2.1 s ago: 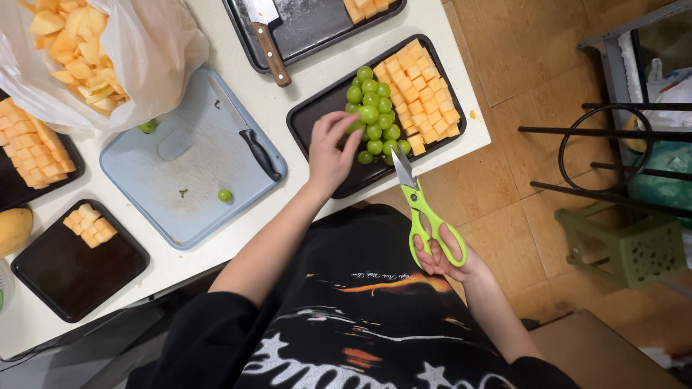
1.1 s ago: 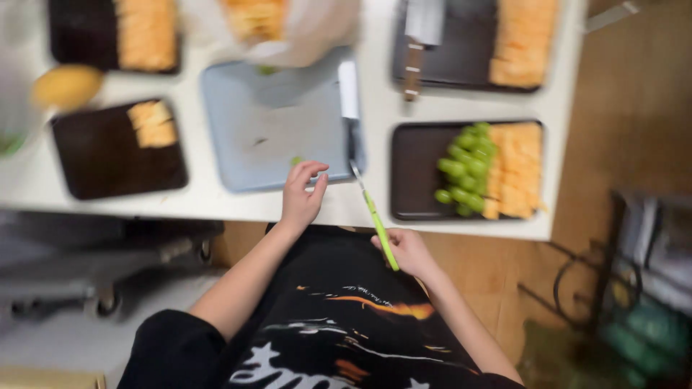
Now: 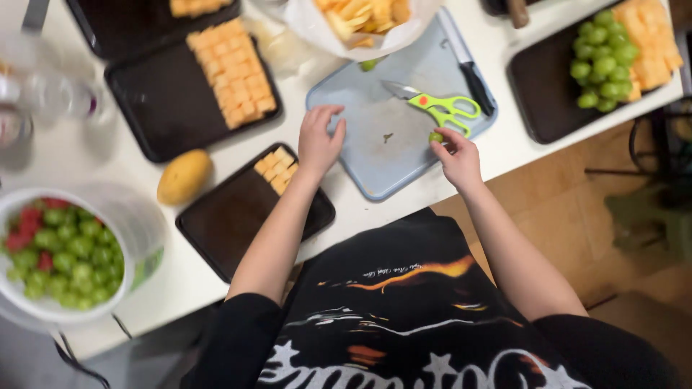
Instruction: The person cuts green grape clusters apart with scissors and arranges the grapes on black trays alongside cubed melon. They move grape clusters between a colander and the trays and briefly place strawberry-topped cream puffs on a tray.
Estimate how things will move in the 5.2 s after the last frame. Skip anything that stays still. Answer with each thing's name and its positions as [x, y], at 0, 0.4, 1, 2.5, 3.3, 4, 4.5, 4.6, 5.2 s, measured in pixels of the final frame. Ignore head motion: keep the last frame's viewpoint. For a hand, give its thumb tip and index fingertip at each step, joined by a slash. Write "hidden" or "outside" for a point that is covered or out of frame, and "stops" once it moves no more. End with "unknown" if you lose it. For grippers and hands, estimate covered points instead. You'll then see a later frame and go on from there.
single green grape: [436, 138] [488, 171] [596, 132] [618, 97] stops
single green grape: [369, 65] [369, 65] [356, 74] [573, 99] [585, 94] stops
left hand: [344, 120]/[343, 106] [370, 67]/[360, 43] [352, 74]/[334, 68] [547, 112]/[546, 102] [553, 113]/[549, 103] [546, 111]/[542, 107] [536, 118]/[533, 111] [534, 118]/[531, 111] [538, 126]/[538, 121]
right hand: [428, 140]/[432, 126] [498, 172]/[484, 159] [582, 143]/[592, 129] [596, 105]/[609, 88] [612, 111]/[618, 95] [560, 142]/[561, 131] [568, 142]/[566, 140] [569, 144]/[566, 142] [582, 114]/[583, 113]

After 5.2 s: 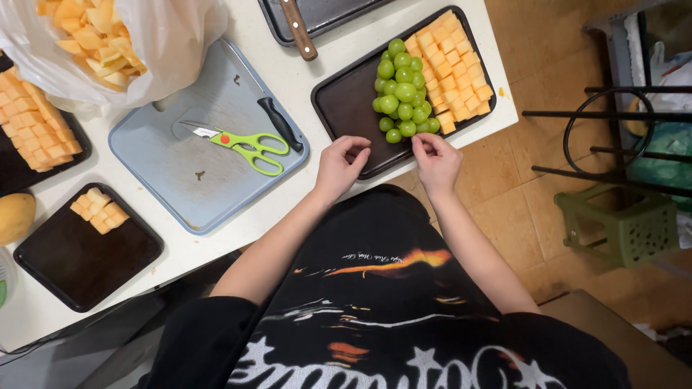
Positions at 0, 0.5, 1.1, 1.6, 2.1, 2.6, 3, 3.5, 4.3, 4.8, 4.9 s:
green-handled scissors: [238, 143] [238, 143] [259, 151] [401, 211] [395, 194] [395, 194] [391, 198] [410, 218] [405, 210] [410, 206] [419, 207]
left hand: [366, 151]/[368, 145] [304, 166]/[303, 160] [256, 192]/[255, 185] [373, 148]/[376, 135] [391, 135]/[394, 120] [383, 143]/[385, 126] [387, 145]/[388, 128] [392, 137]/[390, 122] [376, 139]/[375, 132] [383, 137]/[380, 124] [384, 137]/[380, 124]
right hand: [414, 136]/[417, 134] [349, 168]/[350, 162] [284, 178]/[296, 171] [421, 228]/[375, 240] [411, 214]/[376, 224] [412, 217]/[377, 220] [406, 220]/[373, 210] [423, 241]/[392, 250] [410, 229]/[391, 242] [411, 223]/[397, 235] [418, 222]/[404, 235]

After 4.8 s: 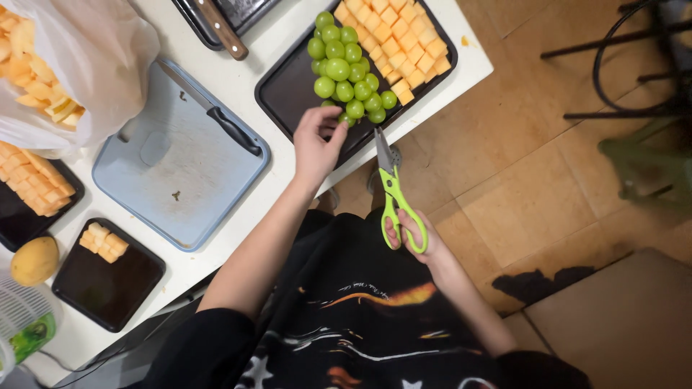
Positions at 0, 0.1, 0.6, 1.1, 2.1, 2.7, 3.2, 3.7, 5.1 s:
green-handled scissors: [393, 192] [402, 192] [435, 167] [442, 157] [410, 173] [422, 184] [439, 178] [458, 177] [229, 157]
single green grape: [328, 105] [328, 105] [330, 105] [331, 107] [331, 107] [330, 103] [342, 143] [362, 125] hidden
left hand: [347, 124]/[341, 110] [349, 124]/[343, 111] [331, 97]/[324, 84] [321, 92]/[310, 78] [350, 111]/[339, 94] [346, 109]/[338, 100] [353, 141]/[341, 135] [368, 132]/[364, 129] [162, 270]/[159, 270]
right hand: [401, 210]/[391, 225] [410, 208]/[398, 223] [446, 180]/[434, 193] [453, 170]/[442, 185] [414, 198]/[414, 204] [424, 207]/[420, 216] [438, 200]/[433, 211] [454, 199]/[450, 209] [255, 158]/[259, 140]

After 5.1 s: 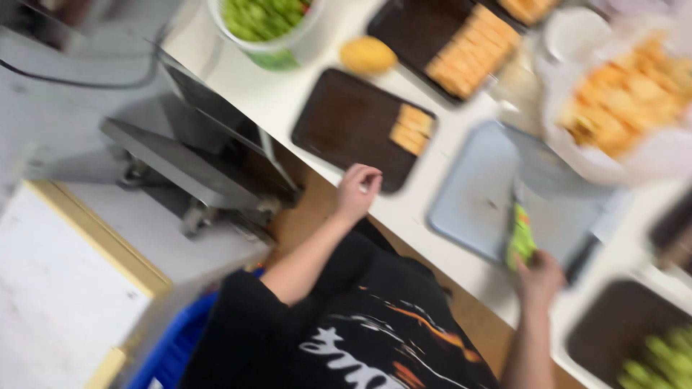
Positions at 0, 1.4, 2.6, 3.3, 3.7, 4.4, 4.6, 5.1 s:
single green grape: hidden hidden hidden [643, 366] [631, 349] stops
single green grape: hidden [358, 40] outside [620, 376] [628, 374] stops
left hand: [379, 177]/[378, 174] [363, 104]/[367, 80] [573, 343]/[590, 349] [568, 329]/[590, 330] [562, 319]/[579, 315] [577, 322]/[588, 314] [578, 321]/[583, 311] [552, 293]/[558, 289]
right hand: [514, 246]/[532, 246] [399, 171]/[401, 162] [558, 365]/[576, 367] [557, 344]/[569, 357] [561, 341]/[577, 358] [524, 354]/[535, 363] [527, 355]/[535, 364] [534, 359]/[538, 363]

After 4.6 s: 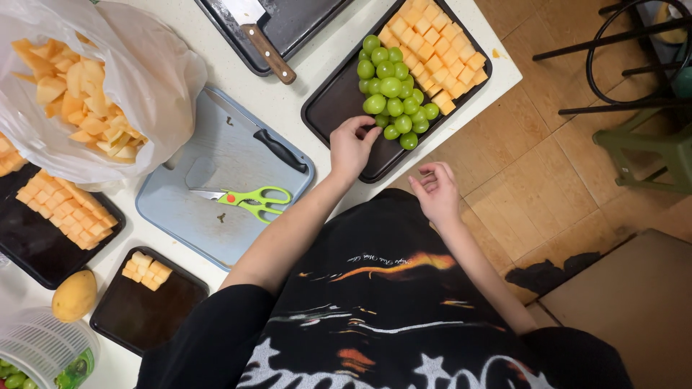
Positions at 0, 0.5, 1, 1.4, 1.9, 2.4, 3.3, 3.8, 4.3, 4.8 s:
sprig of three green grapes: hidden hidden hidden hidden hidden hidden [73, 346] [174, 308] [152, 321] [152, 321]
left hand: [380, 129]/[372, 119] [339, 159]/[337, 151] [222, 258]/[215, 255] [102, 355]/[92, 359] [62, 347]/[26, 358] [35, 359]/[21, 361] [100, 330]/[94, 318] [183, 293]/[179, 284] [51, 353]/[34, 357] [45, 353]/[42, 348]
right hand: [411, 179]/[421, 172] [405, 187]/[410, 184] [315, 214]/[315, 209] [226, 263]/[228, 256] [213, 276]/[218, 268] [212, 274]/[216, 267] [134, 303]/[131, 287] [206, 286]/[205, 273] [204, 275]/[194, 258] [211, 273]/[208, 258]

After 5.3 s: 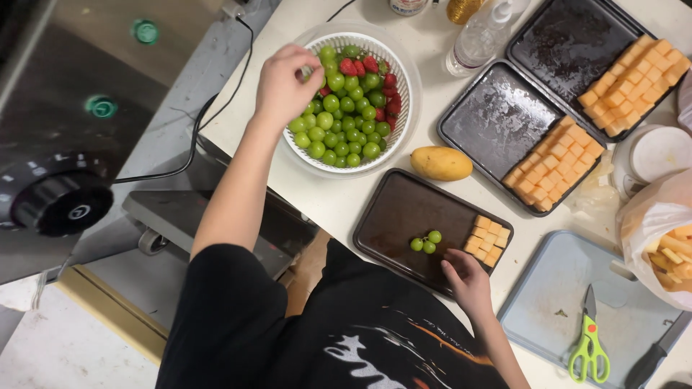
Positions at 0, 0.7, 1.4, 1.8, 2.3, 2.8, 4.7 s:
sprig of two green grapes: [306, 73] [414, 231] [411, 230] [411, 230] [411, 230] [411, 230] hidden
left hand: [320, 72]/[318, 69] [412, 221]/[415, 205] [337, 127]/[341, 119] [279, 135]/[278, 125] [294, 215]/[292, 208] [303, 214]/[303, 206] [482, 224]/[487, 221]
right hand: [443, 263]/[448, 252] [437, 267]/[441, 255] [435, 262]/[438, 250] [375, 174]/[375, 162] [318, 141]/[298, 114] [301, 155]/[285, 109] [458, 242]/[456, 221]

